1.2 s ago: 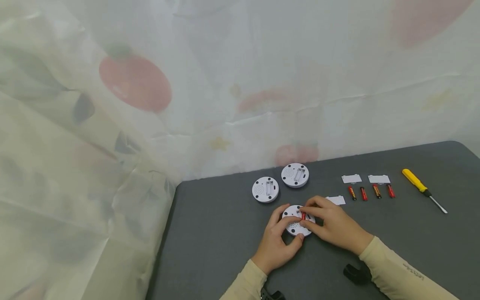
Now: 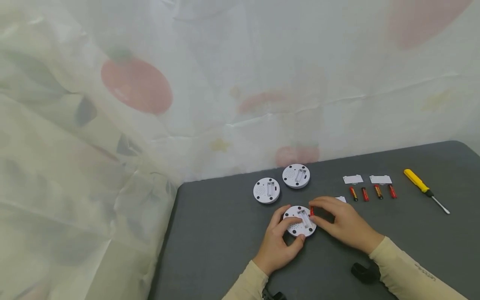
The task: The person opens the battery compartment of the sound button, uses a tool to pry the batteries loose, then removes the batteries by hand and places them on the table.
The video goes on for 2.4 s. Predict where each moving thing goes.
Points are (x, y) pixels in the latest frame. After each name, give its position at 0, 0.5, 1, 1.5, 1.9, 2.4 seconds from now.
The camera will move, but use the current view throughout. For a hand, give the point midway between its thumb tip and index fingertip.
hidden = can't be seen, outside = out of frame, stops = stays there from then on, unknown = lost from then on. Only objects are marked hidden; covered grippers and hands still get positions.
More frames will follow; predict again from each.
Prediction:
red battery: (312, 212) (337, 212) (346, 217) stops
right hand: (306, 214) (331, 214) (339, 219) (339, 219) (326, 221) unknown

